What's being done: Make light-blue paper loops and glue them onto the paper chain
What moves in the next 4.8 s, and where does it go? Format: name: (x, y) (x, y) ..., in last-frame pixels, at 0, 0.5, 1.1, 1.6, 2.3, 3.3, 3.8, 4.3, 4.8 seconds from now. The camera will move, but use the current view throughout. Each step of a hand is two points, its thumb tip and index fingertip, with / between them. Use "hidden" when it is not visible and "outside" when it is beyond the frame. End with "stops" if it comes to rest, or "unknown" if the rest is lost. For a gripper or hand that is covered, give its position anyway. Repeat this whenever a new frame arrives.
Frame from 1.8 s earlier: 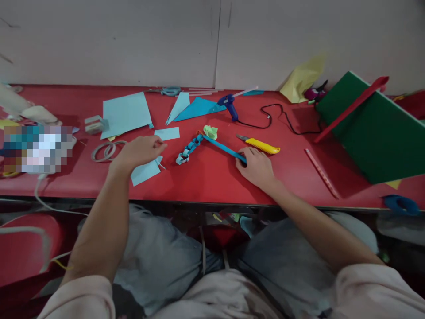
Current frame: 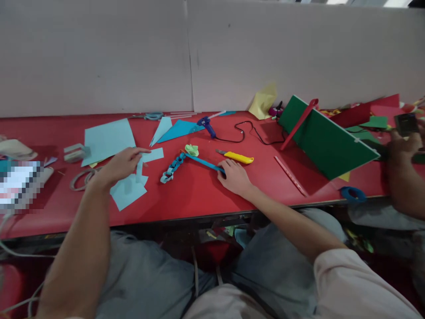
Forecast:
light-blue paper strip: (139, 168) (181, 165) (195, 168) (197, 174) (200, 173) (197, 176) (194, 177) (184, 178) (186, 167)
dark blue hot glue gun: (206, 123) (206, 123) (206, 123) (206, 123) (206, 123) (206, 123) (206, 123) (215, 120) (227, 116)
left hand: (145, 156)/(151, 153) (184, 162)/(184, 164) (197, 168)/(195, 170) (204, 173)/(199, 174) (197, 168)/(192, 172) (195, 167)/(198, 164) (194, 165)/(193, 169) (186, 159)/(187, 168) (192, 163)/(192, 165)
right hand: (219, 170)/(217, 168) (219, 171)/(218, 169) (204, 169)/(202, 170) (207, 174)/(204, 175) (208, 174)/(203, 176) (210, 180)/(203, 181) (212, 169)/(205, 166) unknown

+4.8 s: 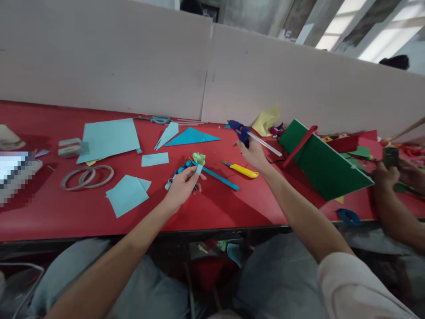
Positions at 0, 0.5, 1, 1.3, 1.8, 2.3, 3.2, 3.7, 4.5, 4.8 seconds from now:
light-blue paper strip: (197, 175) (216, 182) (216, 182) (218, 187) (216, 183) (215, 184) (212, 191) (213, 199) (207, 188) (207, 181)
dark blue hot glue gun: (240, 130) (238, 158) (230, 162) (238, 157) (233, 161) (228, 164) (235, 161) (231, 166) (243, 179) (243, 178)
left hand: (204, 171)/(202, 173) (220, 181)/(215, 184) (217, 181)/(215, 182) (220, 199)/(223, 191) (216, 183)/(212, 199) (216, 187)/(214, 199) (220, 186)/(219, 185) (217, 185)/(212, 188) (206, 175)/(212, 177) (210, 177)/(210, 176)
right hand: (237, 141)/(235, 141) (232, 170)/(229, 169) (218, 177)/(220, 171) (224, 173)/(228, 166) (220, 177)/(221, 171) (216, 186)/(217, 174) (221, 178)/(224, 171) (225, 175)/(222, 174) (237, 188)/(234, 184) (239, 187)/(234, 183)

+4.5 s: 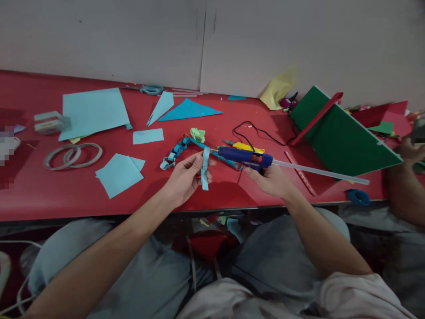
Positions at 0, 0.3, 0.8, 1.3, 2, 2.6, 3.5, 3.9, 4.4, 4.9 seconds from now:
light-blue paper strip: (205, 168) (205, 160) (205, 157) (202, 156) (200, 155) (194, 143) stops
dark blue hot glue gun: (247, 158) (248, 156) (246, 157) (244, 158) (244, 156) (231, 133) (229, 138) (229, 138) (230, 139) (232, 137)
left hand: (204, 154)/(211, 155) (209, 155)/(209, 154) (209, 156)/(208, 154) (205, 157)/(207, 153) (204, 156)/(206, 151) (197, 143)/(198, 140) stops
right hand: (240, 168)/(236, 163) (242, 166)/(237, 162) (242, 167)/(236, 167) (241, 166)/(241, 173) (240, 165)/(239, 166) (231, 143)/(229, 147) (228, 146)/(228, 153) (228, 146)/(229, 154) (229, 148)/(235, 156) (231, 146)/(231, 154)

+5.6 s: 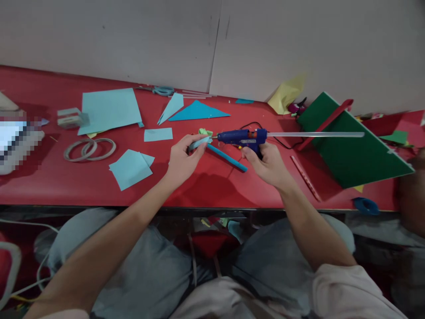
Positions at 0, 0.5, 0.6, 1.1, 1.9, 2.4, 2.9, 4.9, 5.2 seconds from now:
dark blue hot glue gun: (244, 138) (249, 137) (250, 136) (252, 136) (252, 138) (251, 139) (251, 140) (265, 115) (241, 111)
right hand: (242, 147)/(245, 156) (246, 147)/(242, 151) (247, 146)/(245, 152) (249, 148)/(248, 154) (245, 149)/(258, 160) (245, 151)/(256, 159) (247, 151)/(254, 159) (261, 131)/(258, 125) (238, 119)/(242, 113)

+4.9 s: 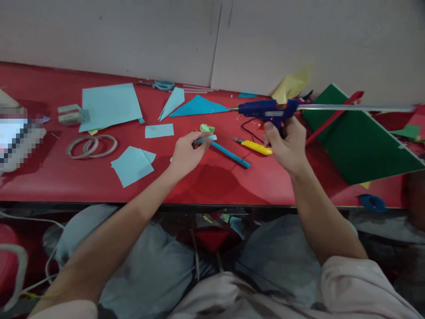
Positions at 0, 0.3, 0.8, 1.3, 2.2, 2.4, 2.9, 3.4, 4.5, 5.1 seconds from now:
blue paper chain: hidden hidden hidden (176, 155) (184, 152) (189, 150) (203, 140) (203, 141) (206, 142) (207, 143)
light-blue paper strip: (207, 139) (201, 136) (197, 137) (203, 148) (174, 127) (172, 126) (188, 132) (190, 133) (202, 134) (205, 130)
dark blue hot glue gun: (269, 110) (243, 106) (232, 118) stops
left hand: (211, 140)/(212, 137) (205, 136)/(207, 134) (206, 135)/(208, 133) (205, 134)/(205, 133) (172, 113)/(172, 113) (168, 112)/(170, 112) (182, 123)/(178, 123) (184, 126)/(180, 125) (200, 134)/(195, 133) (202, 134)/(200, 134)
right hand: (265, 127)/(261, 120) (241, 114)/(245, 108) (233, 129)/(235, 122) (208, 159)/(216, 146) (183, 162)/(176, 155) (187, 159)/(184, 152) (208, 137)/(201, 130) (206, 140)/(198, 131) (207, 134)/(199, 125) (210, 128)/(208, 125)

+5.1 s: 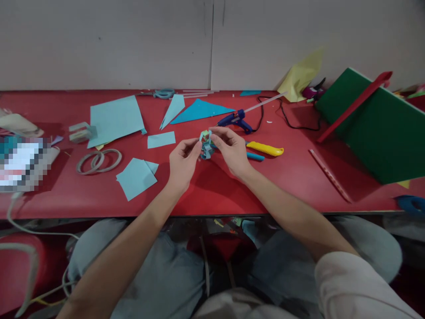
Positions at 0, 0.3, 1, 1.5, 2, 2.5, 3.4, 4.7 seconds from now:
blue paper chain: (207, 151) (206, 153) (207, 154) (206, 157) stops
light-blue paper strip: (205, 136) (202, 140) (204, 142) (203, 145) stops
left hand: (202, 140)/(200, 140) (202, 140)/(198, 138) (204, 143)/(201, 142) (207, 148)/(203, 146) (207, 150)/(203, 149) stops
right hand: (209, 134)/(208, 130) (207, 136)/(207, 132) (207, 138)/(204, 136) (208, 141)/(203, 142) (208, 143)/(203, 146) (207, 145)/(203, 147) (207, 147)/(202, 150) (206, 150)/(202, 153)

